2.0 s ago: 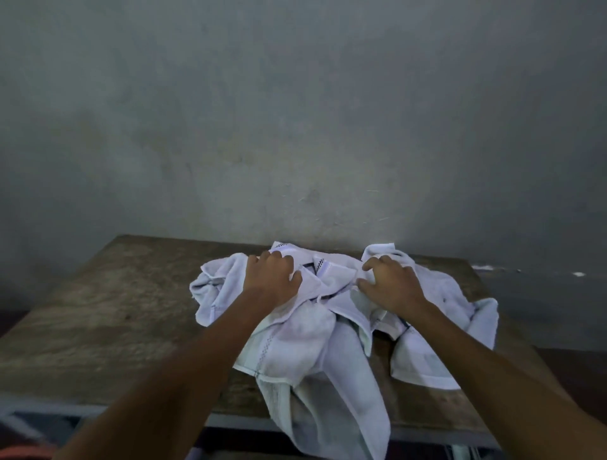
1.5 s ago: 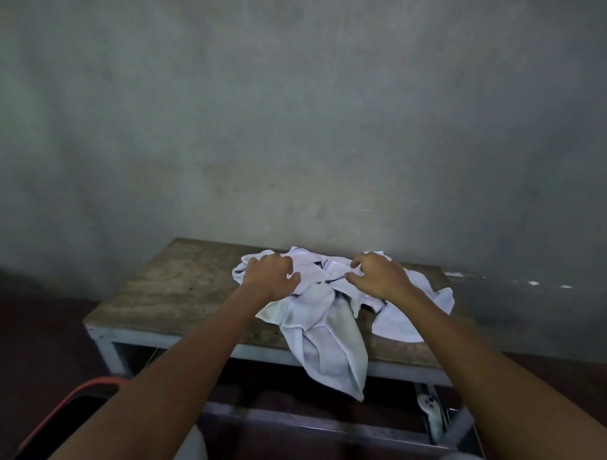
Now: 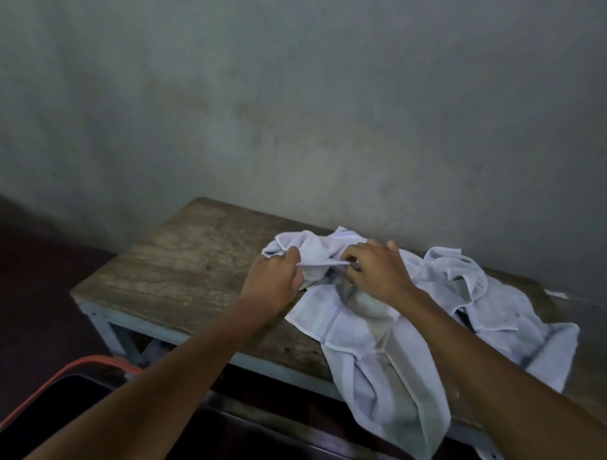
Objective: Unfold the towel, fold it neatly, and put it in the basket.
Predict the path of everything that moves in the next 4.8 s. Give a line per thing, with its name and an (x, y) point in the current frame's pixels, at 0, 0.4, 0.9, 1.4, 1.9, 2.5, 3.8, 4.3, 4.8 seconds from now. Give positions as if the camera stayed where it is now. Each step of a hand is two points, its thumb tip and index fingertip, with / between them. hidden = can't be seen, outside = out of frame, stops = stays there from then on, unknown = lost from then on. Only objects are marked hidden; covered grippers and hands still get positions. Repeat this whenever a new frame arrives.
white towel with checkered stripe: (311, 252) (332, 230) (357, 203) (365, 229) (350, 109) (408, 49) (390, 269) (346, 353) (344, 335)
left hand: (298, 265)/(293, 262) (300, 159)/(308, 150) (319, 64)/(325, 68) (267, 94)/(266, 109) outside outside (199, 152)/(196, 148) (257, 288)/(254, 293) (283, 257)/(283, 260)
right hand: (346, 261)/(344, 260) (437, 200)/(427, 200) (580, 106)/outside outside outside unknown

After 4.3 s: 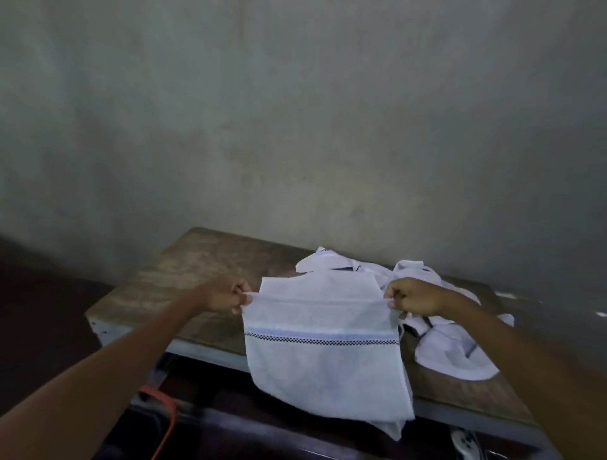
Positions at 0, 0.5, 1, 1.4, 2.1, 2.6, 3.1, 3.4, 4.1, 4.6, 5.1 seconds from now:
white towel with checkered stripe: (327, 351) (326, 334) (324, 320) (312, 271) (310, 250) (312, 254) (286, 279) (265, 225) (288, 305) (287, 291) (287, 293)
left hand: (250, 297)/(248, 300) (271, 274)/(271, 277) (262, 254)/(264, 255) (242, 188)/(244, 189) (215, 123)/(217, 127) (201, 184)/(197, 178) (181, 189)/(179, 183) (168, 174)/(175, 168) (220, 311)/(217, 314) (231, 270)/(230, 271) (226, 280)/(222, 281)
right hand: (391, 302)/(389, 304) (363, 273)/(360, 273) (366, 255)/(364, 256) (386, 212)/(387, 211) (418, 158)/(417, 158) (399, 158)/(395, 169) (359, 181)/(356, 185) (351, 172)/(345, 170) (360, 315)/(354, 315) (333, 267)/(333, 267) (334, 265)/(335, 267)

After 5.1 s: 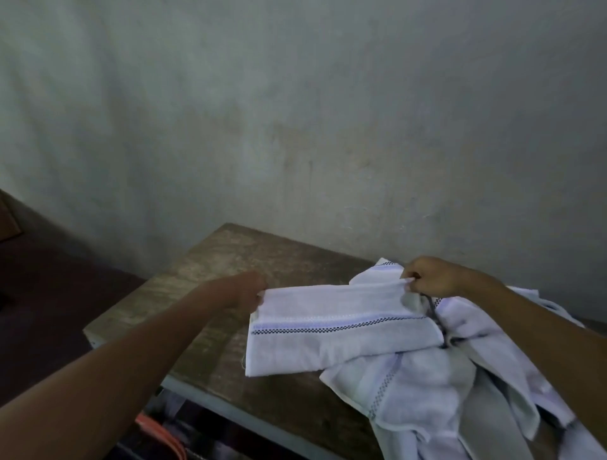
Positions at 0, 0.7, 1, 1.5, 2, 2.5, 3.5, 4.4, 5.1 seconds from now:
white towel with checkered stripe: (340, 325) (364, 230) (326, 285) (279, 319) (280, 342) (278, 342) (266, 348) (248, 347) (296, 338)
left hand: (259, 300)/(254, 300) (213, 164)/(211, 163) (208, 242)/(208, 237) (172, 341)/(182, 332) (193, 364)/(198, 354) (184, 360)/(188, 354) (242, 355)/(230, 322) (187, 347)/(167, 376) (256, 316)/(246, 308)
right hand: (409, 291)/(411, 295) (506, 183)/(507, 181) (449, 253)/(448, 254) (374, 344)/(373, 342) (364, 362)/(358, 359) (366, 340)/(364, 342) (273, 347)/(280, 314) (212, 308)/(209, 304) (291, 273)/(284, 271)

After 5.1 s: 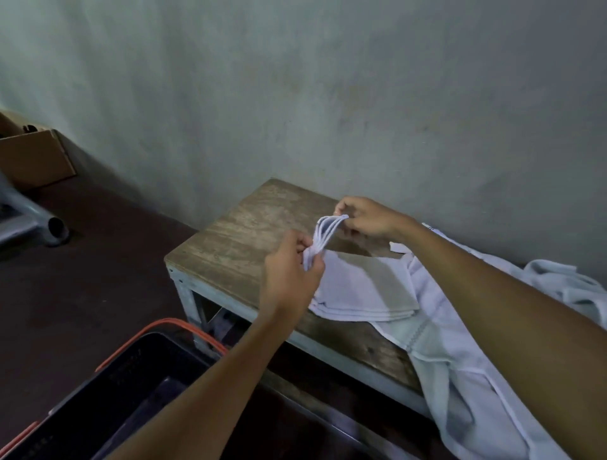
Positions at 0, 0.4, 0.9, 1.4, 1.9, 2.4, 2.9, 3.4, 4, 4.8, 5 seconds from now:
white towel with checkered stripe: (353, 280) (366, 267) (369, 274) (374, 283) (355, 287) (302, 286) (311, 288) stops
left hand: (324, 257)/(316, 249) (406, 297)/(406, 285) (413, 306)/(411, 303) (364, 290)/(358, 267) (339, 260)/(331, 248) (276, 264)/(263, 269) (270, 256)/(270, 258) (263, 248)/(261, 244) (293, 267)/(280, 246) (329, 284)/(328, 258) (328, 283)/(328, 258)
right hand: (347, 225)/(342, 222) (397, 248)/(398, 249) (400, 261)/(400, 255) (395, 269)/(390, 253) (372, 275)/(364, 253) (316, 263)/(311, 247) (326, 253)/(326, 246) (328, 242)/(328, 239) (316, 266)/(318, 245) (349, 307)/(349, 307) (341, 313)/(342, 312)

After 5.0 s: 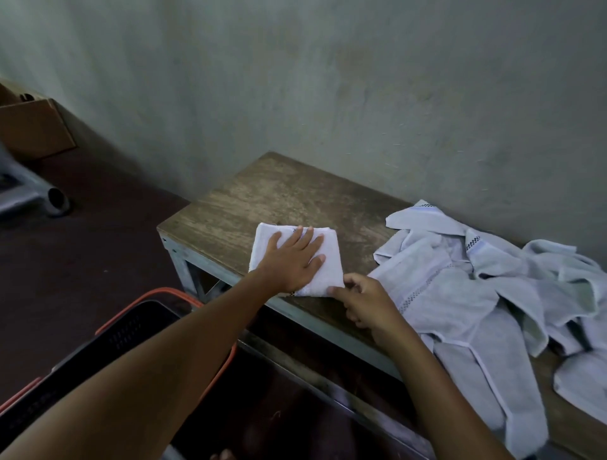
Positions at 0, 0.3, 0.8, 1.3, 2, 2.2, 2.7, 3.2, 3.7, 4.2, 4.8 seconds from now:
white towel with checkered stripe: (299, 261) (299, 260) (298, 260) (298, 261) (289, 261) (288, 259) (287, 259) (297, 260) (294, 261) (292, 265) (244, 328)
left hand: (318, 255)/(320, 231) (318, 253)/(319, 229) (318, 252)/(320, 229) (320, 250)/(321, 227) (257, 276)/(254, 272) (263, 285)/(261, 276) (247, 274)/(233, 290) (281, 242)/(261, 223) (269, 247)/(253, 254) (267, 245)/(261, 247) (198, 220)/(198, 216)
right hand: (329, 284)/(330, 284) (325, 291)/(322, 287) (324, 288)/(320, 285) (328, 294)/(326, 297) (269, 246)/(275, 225) (267, 246)/(273, 225) (266, 244)/(274, 225) (314, 245)/(326, 226) (319, 248)/(331, 261) (316, 249)/(324, 256) (345, 204)/(347, 213)

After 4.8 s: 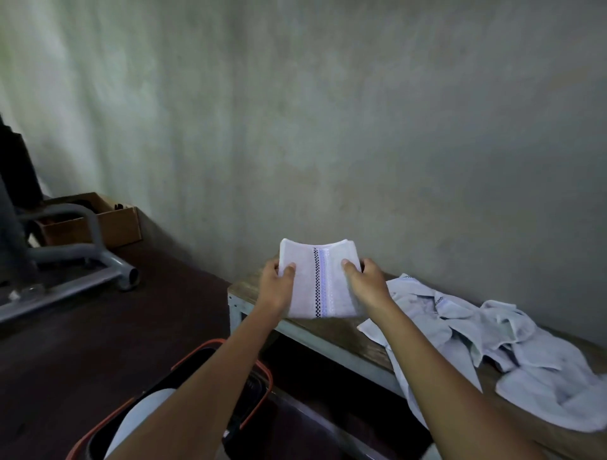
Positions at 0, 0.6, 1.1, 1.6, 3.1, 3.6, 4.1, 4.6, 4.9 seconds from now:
white towel with checkered stripe: (320, 280) (205, 341) (179, 451) outside (183, 454) hidden hidden hidden hidden
white towel with checkered stripe: (436, 346) (436, 346) (436, 346) (436, 346) (436, 346) (436, 346) (436, 346) (422, 368) (418, 361)
left hand: (288, 265)/(284, 266) (164, 338)/(164, 340) outside outside (226, 340)/(219, 342) (328, 329)/(318, 327) (373, 327)/(361, 331) (373, 322)/(366, 325) (366, 307)/(364, 307)
right hand: (345, 260)/(347, 265) (233, 311)/(232, 316) (191, 418)/(193, 419) (184, 434)/(185, 433) (270, 343)/(274, 343) (373, 325)/(377, 330) (428, 342)/(430, 343) (403, 307)/(393, 299) (391, 311)/(381, 304)

